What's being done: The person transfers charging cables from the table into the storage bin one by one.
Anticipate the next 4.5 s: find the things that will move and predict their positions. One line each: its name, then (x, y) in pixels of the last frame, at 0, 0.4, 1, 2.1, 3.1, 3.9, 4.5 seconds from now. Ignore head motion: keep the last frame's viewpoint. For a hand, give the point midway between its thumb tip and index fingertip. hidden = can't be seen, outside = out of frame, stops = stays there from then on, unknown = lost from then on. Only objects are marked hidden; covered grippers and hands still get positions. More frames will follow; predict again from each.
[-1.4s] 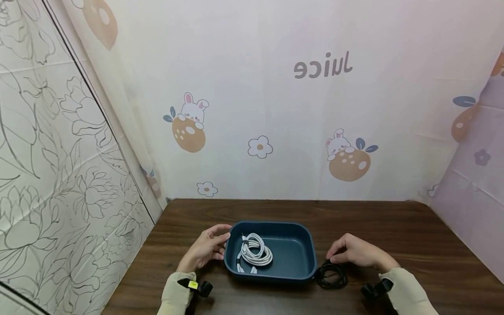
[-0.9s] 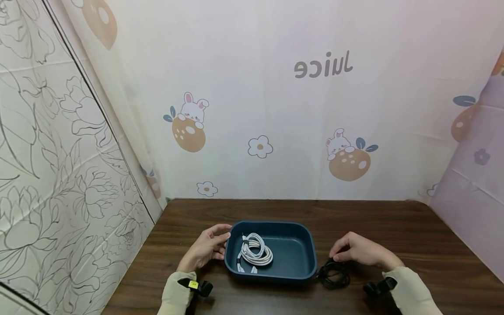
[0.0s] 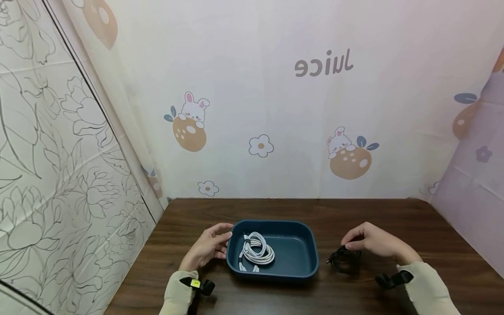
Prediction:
coiled black charging cable: (344, 260) (346, 250) (335, 236) (298, 231) (271, 236) (259, 247) (257, 251)
right hand: (353, 247) (355, 238) (346, 224) (310, 220) (281, 224) (268, 232) (263, 238)

